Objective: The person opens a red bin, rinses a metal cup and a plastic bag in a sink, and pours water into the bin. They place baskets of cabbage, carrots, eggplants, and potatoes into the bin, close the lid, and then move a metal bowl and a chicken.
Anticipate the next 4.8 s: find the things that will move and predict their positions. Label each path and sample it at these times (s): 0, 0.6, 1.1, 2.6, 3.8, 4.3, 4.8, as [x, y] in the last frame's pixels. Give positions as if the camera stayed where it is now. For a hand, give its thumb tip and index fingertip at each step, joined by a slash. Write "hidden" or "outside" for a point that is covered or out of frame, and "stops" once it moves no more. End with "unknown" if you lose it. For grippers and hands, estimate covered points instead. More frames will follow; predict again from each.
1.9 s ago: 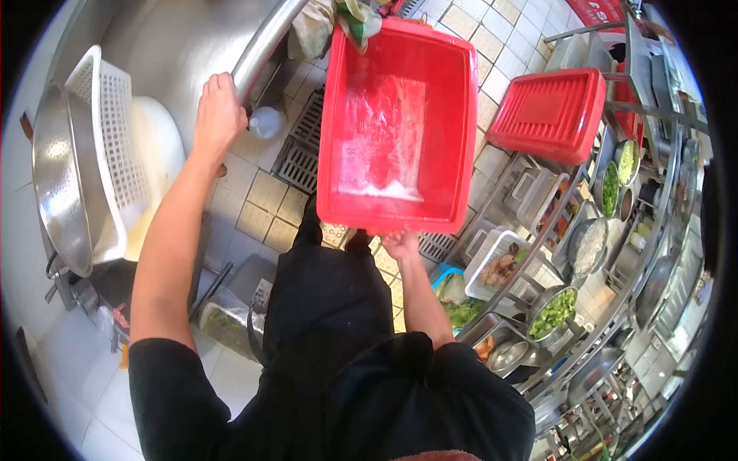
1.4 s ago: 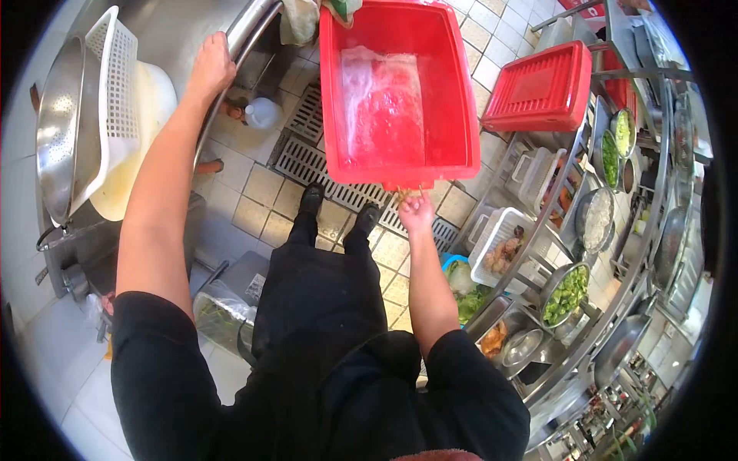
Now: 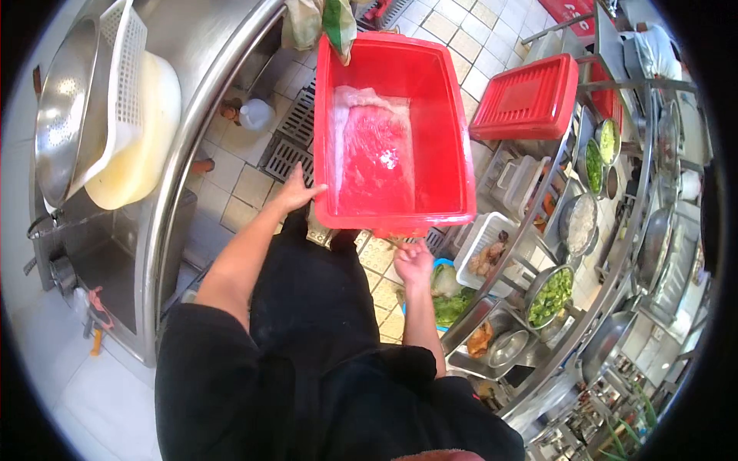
red plastic bin with rope handle: [392, 136] [409, 159] [398, 140] [401, 83] [390, 99] [387, 107] [388, 110]
left hand: [324, 188]/[297, 162] [348, 161]/[351, 161] [320, 167]/[324, 168] [312, 120]/[327, 91] [262, 143]/[297, 127] [260, 160]/[296, 142] [261, 170]/[293, 148]
right hand: [423, 238]/[422, 247] [456, 115]/[455, 131] [319, 76]/[332, 92] [359, 133]/[377, 139] [345, 181]/[354, 188] [344, 196]/[352, 201] [340, 201]/[350, 206]

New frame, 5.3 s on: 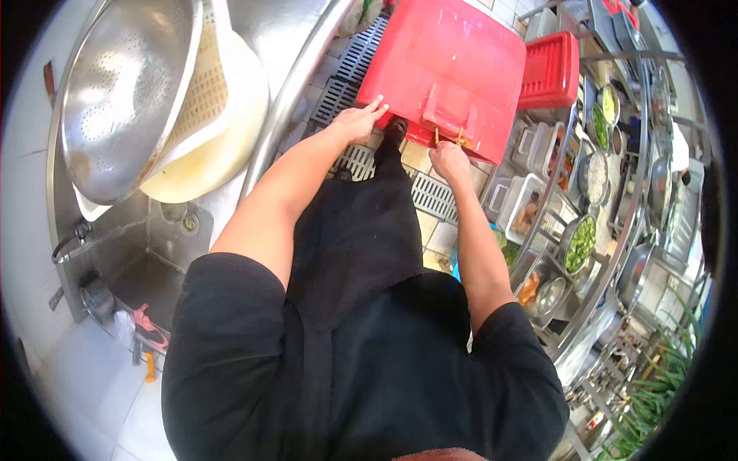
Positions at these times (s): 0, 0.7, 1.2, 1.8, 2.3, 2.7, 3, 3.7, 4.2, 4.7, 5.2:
small metal cup: [173, 211] [173, 211] [168, 207] [183, 216] [175, 275] [337, 223] [414, 197] [442, 88] [433, 188] [400, 270] [440, 183]
left hand: [362, 128]/[385, 105] [275, 271]/[278, 260] [179, 223]/[185, 224] [186, 231]/[186, 232] [168, 297]/[166, 287] [298, 223]/[302, 216] [316, 154]/[312, 142] [319, 154]/[308, 139] [320, 157]/[307, 143] [320, 158]/[306, 144] [316, 162]/[299, 147]
right hand: [434, 151]/[438, 151] [443, 95]/[452, 83] [449, 105]/[463, 87] [361, 206]/[368, 203] [235, 289]/[207, 264] [361, 261]/[369, 247] [408, 225]/[420, 223] [441, 93]/[450, 99] [420, 201]/[429, 207] [397, 265]/[410, 265] [449, 179]/[457, 194]

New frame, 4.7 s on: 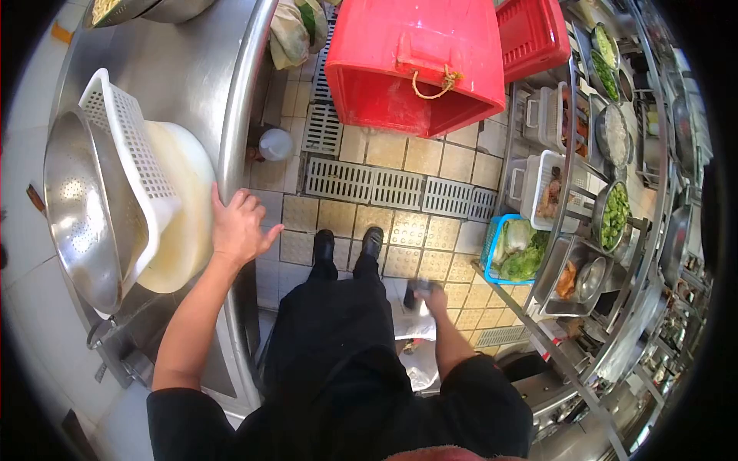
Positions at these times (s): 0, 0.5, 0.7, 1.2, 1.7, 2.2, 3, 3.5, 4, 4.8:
red plastic bin with rope handle: [415, 63] [415, 63] [415, 63] [415, 63] [415, 63] [415, 63] [415, 63] [420, 47] [421, 50] [419, 70]
small metal cup: [419, 295] [433, 205] [411, 262] [169, 371] [180, 285] [186, 281] stops
left hand: [278, 226]/[261, 214] [275, 232]/[257, 219] [268, 239]/[256, 225] [197, 391]/[187, 382] [193, 288]/[195, 288] [152, 287]/[153, 283] [236, 273]/[216, 253] [237, 263]/[212, 242] [238, 260]/[214, 237] [235, 265]/[210, 246]
right hand: [415, 290]/[430, 285] [442, 198]/[457, 209] [427, 269]/[436, 277] [201, 387]/[194, 371] [234, 356]/[238, 345] [380, 329]/[390, 323] [425, 211]/[428, 215] [428, 115]/[442, 97] [408, 88]/[424, 89] [408, 175]/[422, 178]

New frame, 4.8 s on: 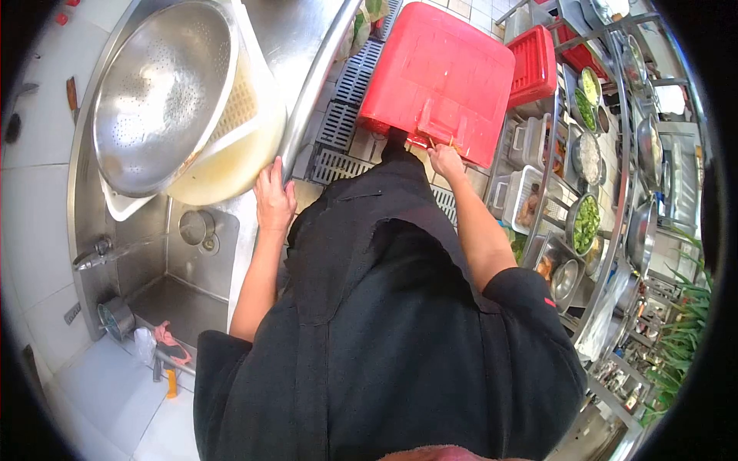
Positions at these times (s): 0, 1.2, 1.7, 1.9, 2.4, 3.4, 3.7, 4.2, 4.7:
red plastic bin with rope handle: [438, 83] [429, 72] stops
small metal cup: [196, 227] [196, 227] [196, 227] [196, 227] [196, 227] [203, 237] [188, 266] [348, 230] [448, 217]
left hand: [290, 183]/[277, 158] [288, 185]/[278, 162] [317, 92]/[309, 65] [318, 88]/[312, 63] [348, 130]/[330, 93] [204, 251]/[203, 249] [185, 292]/[183, 286] [313, 249]/[316, 236] [315, 161]/[320, 148]
right hand: [429, 148]/[437, 154] [440, 93]/[448, 98] [434, 96]/[442, 101] [434, 98]/[442, 102] [454, 102]/[461, 90] [353, 212]/[356, 207] [283, 261]/[269, 238] [366, 267]/[371, 249] [434, 245]/[447, 244]

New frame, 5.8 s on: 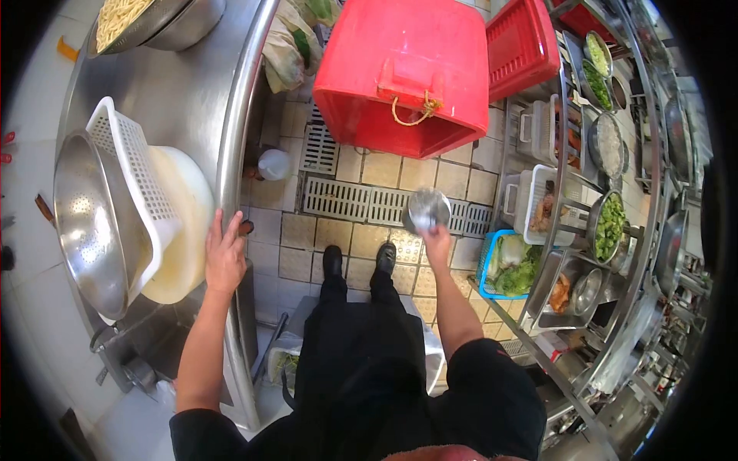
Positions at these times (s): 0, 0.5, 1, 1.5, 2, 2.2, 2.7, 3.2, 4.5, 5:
red plastic bin with rope handle: [404, 76] [404, 76] [404, 76] [404, 76] [404, 76] [404, 76] [404, 76] [404, 76] [397, 76] [403, 91]
small metal cup: [427, 212] [433, 294] [375, 234] [231, 355] [185, 335] [180, 306] [187, 300] stops
left hand: [235, 247]/[240, 241] [235, 245]/[238, 243] [234, 254]/[236, 251] [246, 370]/[235, 347] [190, 334]/[190, 331] [190, 308]/[192, 309] [201, 314]/[205, 317] [232, 295]/[210, 278] [232, 292]/[212, 278] [229, 297]/[212, 284]
right hand: [419, 230]/[431, 234] [430, 289]/[442, 286] [389, 219]/[405, 224] [263, 338]/[267, 333] [271, 298]/[278, 287] [341, 290]/[350, 286] [388, 258]/[396, 258] [407, 155]/[421, 141] [396, 148]/[409, 153] [397, 185]/[411, 185]

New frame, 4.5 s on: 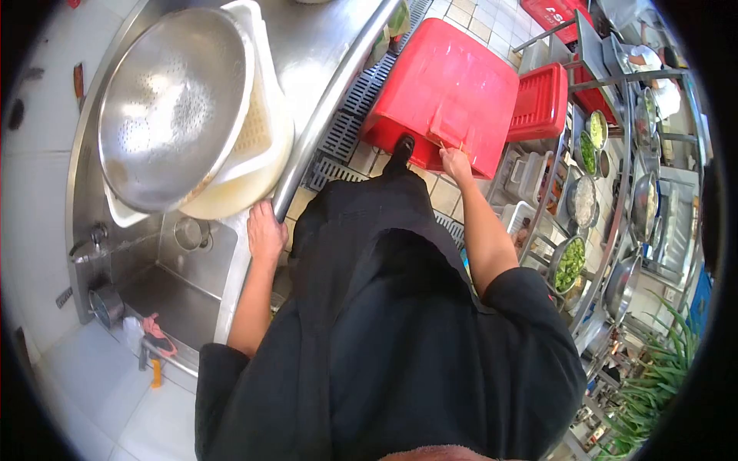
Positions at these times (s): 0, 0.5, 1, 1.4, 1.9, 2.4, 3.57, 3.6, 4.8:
red plastic bin with rope handle: [443, 99] [443, 112] [440, 111] [439, 109] [441, 95] [446, 90] [426, 103] [427, 104] [405, 108]
left hand: [280, 223]/[269, 203] [279, 226]/[269, 208] [278, 227]/[269, 207] [280, 226]/[268, 206] [329, 201]/[325, 173] [337, 94]/[336, 64] [338, 92]/[335, 62] [338, 92]/[335, 62] [344, 92]/[344, 57]
right hand: [441, 150]/[446, 157] [432, 177]/[439, 181] [433, 168]/[438, 174] [434, 166]/[439, 169] [441, 132]/[446, 136] [447, 121]/[449, 132] [471, 41]/[475, 47] [471, 39]/[475, 45] [446, 160]/[452, 167]

